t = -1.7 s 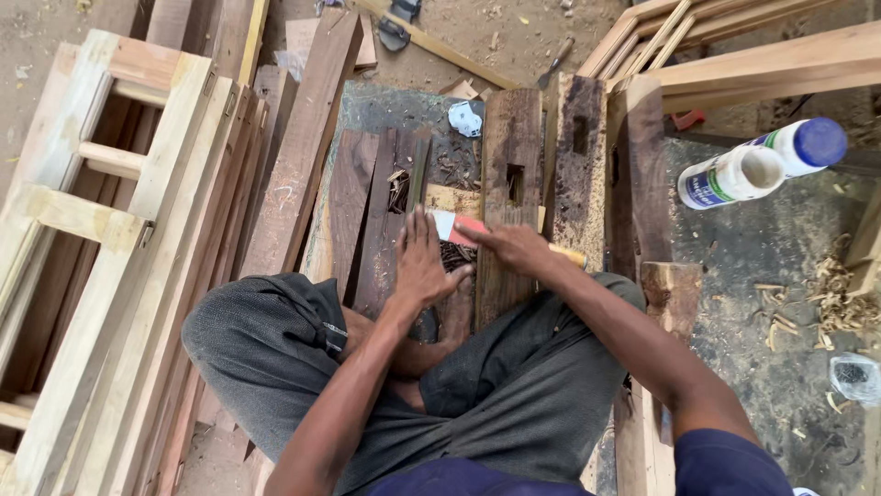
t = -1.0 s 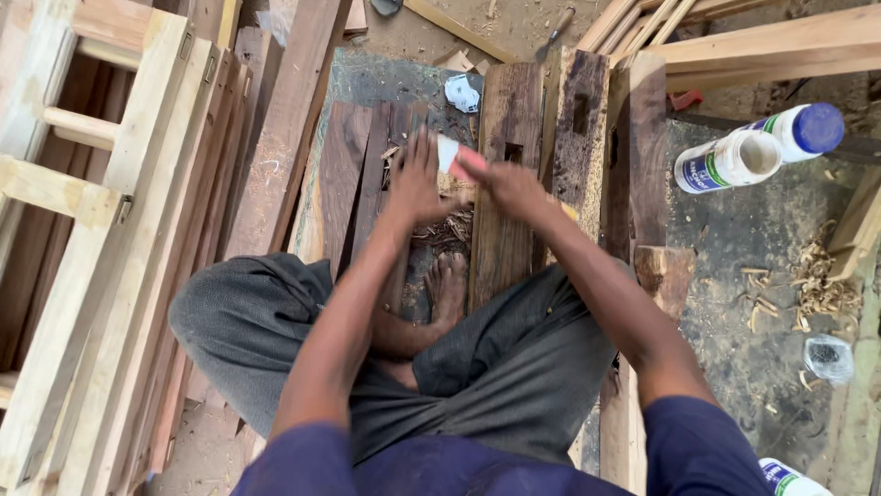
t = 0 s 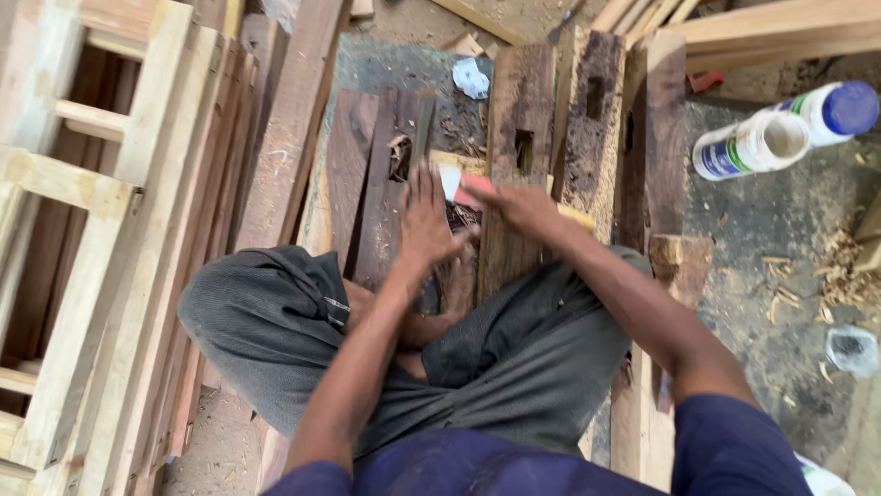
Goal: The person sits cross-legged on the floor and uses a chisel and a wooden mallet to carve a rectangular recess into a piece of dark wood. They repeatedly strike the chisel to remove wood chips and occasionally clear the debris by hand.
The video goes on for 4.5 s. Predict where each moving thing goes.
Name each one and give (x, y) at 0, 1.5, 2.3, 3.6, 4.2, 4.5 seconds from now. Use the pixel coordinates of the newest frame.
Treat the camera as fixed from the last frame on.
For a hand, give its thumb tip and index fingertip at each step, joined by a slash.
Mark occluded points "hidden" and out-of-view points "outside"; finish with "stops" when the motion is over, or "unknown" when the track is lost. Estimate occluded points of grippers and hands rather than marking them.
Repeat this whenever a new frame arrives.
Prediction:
wide chisel with orange blade and wooden handle: (486, 193) (484, 165) (492, 161) (585, 82) hidden hidden
left hand: (477, 223)/(430, 162) (471, 202)/(429, 142) (476, 197)/(439, 131) (464, 161)/(449, 127) (482, 146)/(476, 122) (488, 156)/(485, 134)
right hand: (494, 197)/(466, 186) (490, 174)/(463, 162) (496, 171)/(471, 155) (573, 104)/(580, 66) (551, 48)/(555, 11) (517, 60)/(517, 34)

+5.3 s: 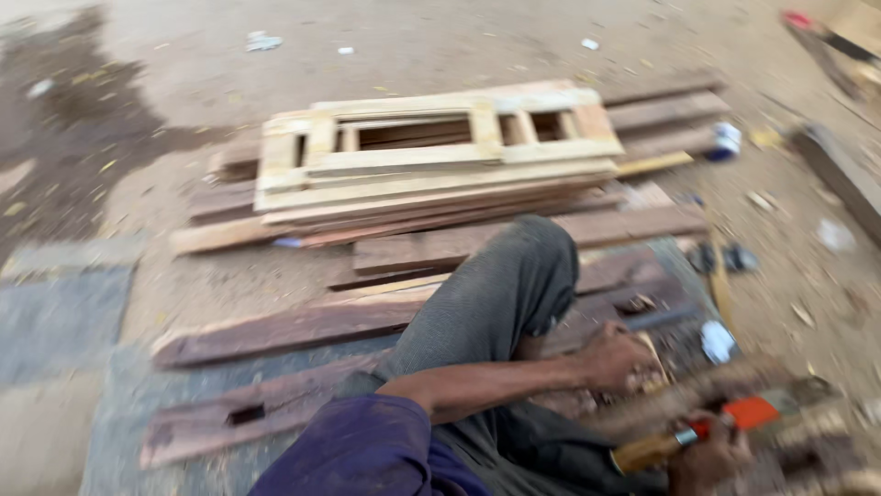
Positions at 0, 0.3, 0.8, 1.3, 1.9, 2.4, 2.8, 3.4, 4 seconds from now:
wide chisel with orange blade and wooden handle: (727, 420) (763, 462) (790, 482) (726, 452) (638, 443) (628, 446) (624, 449) (607, 477) (664, 443)
left hand: (644, 381)/(656, 376) (676, 399)/(692, 393) (635, 381)/(642, 372) (658, 379)/(667, 365) (690, 382)/(671, 362) (674, 358)/(654, 364) (667, 378)/(659, 361) (654, 402)/(644, 404) (635, 336)/(627, 335)
right hand: (733, 410)/(722, 406) (785, 459)/(762, 438) (821, 473)/(758, 445) (754, 459)/(715, 428) (658, 452)/(613, 442) (647, 454)/(611, 417) (643, 455)/(603, 420) (621, 486)/(583, 476) (653, 442)/(684, 424)

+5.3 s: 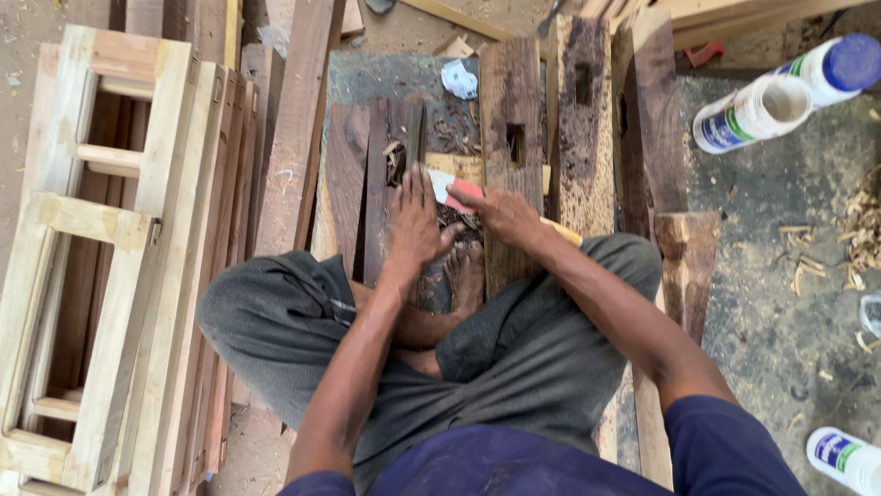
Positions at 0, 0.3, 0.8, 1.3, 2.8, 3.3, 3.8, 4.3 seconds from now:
wide chisel with orange blade and wooden handle: (479, 201) (477, 149) (479, 154) (481, 181) (483, 184) (482, 155) (481, 138) (490, 153)
left hand: (463, 222)/(419, 168) (462, 181)/(422, 121) (465, 189)/(421, 128) (474, 213)/(424, 159) (472, 216)/(423, 163) (466, 193)/(423, 133) (467, 171)/(426, 109) (474, 189)/(436, 124)
right hand: (478, 199)/(448, 187) (475, 158)/(449, 142) (473, 153)/(457, 148) (482, 178)/(453, 167) (483, 192)/(458, 181) (477, 166)/(453, 149) (479, 142)/(454, 131) (489, 164)/(464, 142)

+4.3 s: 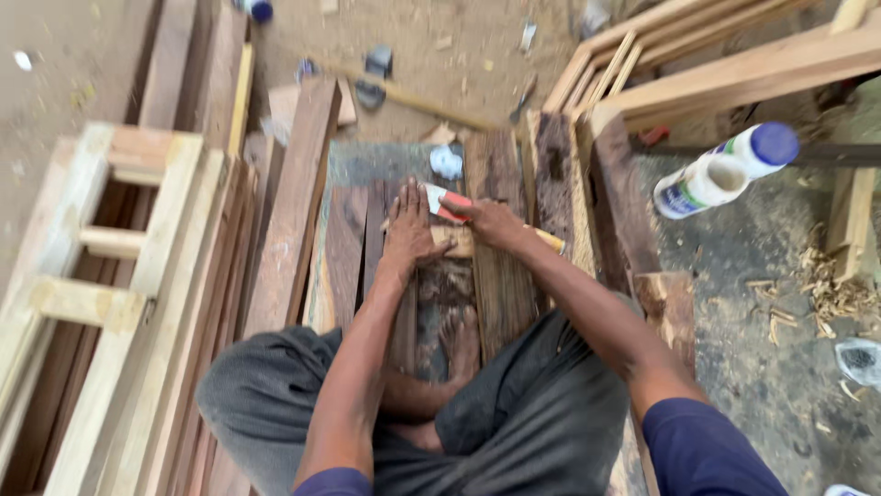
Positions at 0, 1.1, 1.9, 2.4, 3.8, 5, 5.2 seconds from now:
wide chisel with orange blade and wooden handle: (468, 212) (470, 201) (469, 227) (466, 210) (516, 352) (499, 248) (494, 229)
left hand: (455, 245)/(418, 188) (461, 232)/(418, 178) (464, 260)/(413, 212) (458, 240)/(412, 187) (457, 312)/(448, 286) (479, 245)/(473, 226) (478, 230)/(468, 217)
right hand: (468, 222)/(444, 203) (470, 214)/(447, 198) (468, 238)/(445, 228) (461, 219)/(439, 207) (520, 335)/(485, 348) (573, 276)/(564, 246) (567, 246)/(555, 219)

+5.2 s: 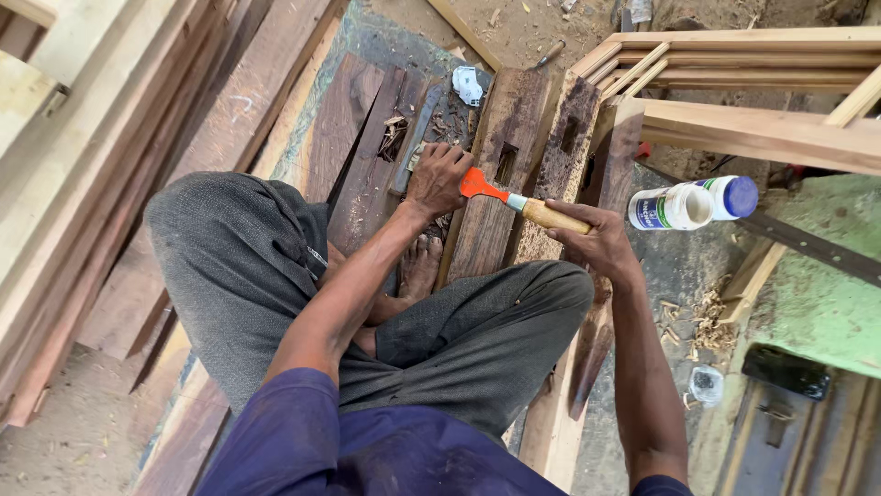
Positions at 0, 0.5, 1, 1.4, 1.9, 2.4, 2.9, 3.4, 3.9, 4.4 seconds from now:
wide chisel with orange blade and wooden handle: (487, 190) (493, 167) (485, 183) (485, 174) (475, 177) (481, 170) (478, 191) (475, 208) (473, 194) (481, 173)
left hand: (468, 184)/(465, 167) (485, 173)/(472, 154) (485, 190)/(463, 173) (489, 180)/(471, 159) (481, 197)/(454, 168) (482, 178)/(458, 164) (476, 193)/(459, 179) (469, 204)/(457, 195) (472, 195)/(454, 182) (478, 175)/(464, 161)
right hand: (551, 235)/(551, 205) (564, 193)/(559, 171) (566, 201)/(556, 181) (566, 189)/(560, 166) (665, 166)/(688, 156) (545, 197)/(541, 177) (544, 212)/(535, 195) (545, 214)/(536, 201) (543, 201)/(531, 183) (550, 191)/(540, 178)

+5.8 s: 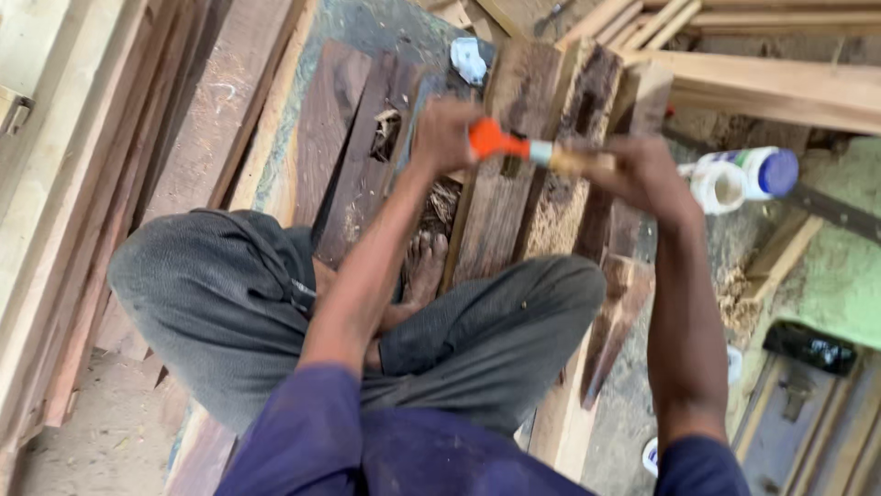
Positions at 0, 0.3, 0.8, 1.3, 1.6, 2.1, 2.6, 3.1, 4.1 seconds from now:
wide chisel with orange blade and wooden handle: (505, 143) (491, 194) (492, 158) (500, 120) (501, 178) (497, 199) (627, 249) (739, 230) (744, 224)
left hand: (497, 146)/(482, 136) (482, 184)/(471, 176) (485, 163)/(471, 149) (488, 120)/(480, 106) (490, 172)/(483, 157) (470, 183)/(491, 159) (506, 209)/(545, 170) (480, 219)/(483, 177) (424, 189)/(438, 188)
right hand: (577, 181)/(570, 162) (571, 208)/(561, 194) (564, 186)/(556, 166) (575, 148)/(565, 130) (579, 201)/(568, 179) (515, 268)/(507, 233) (584, 280)/(586, 270) (735, 233)/(716, 229) (767, 222)/(780, 209)

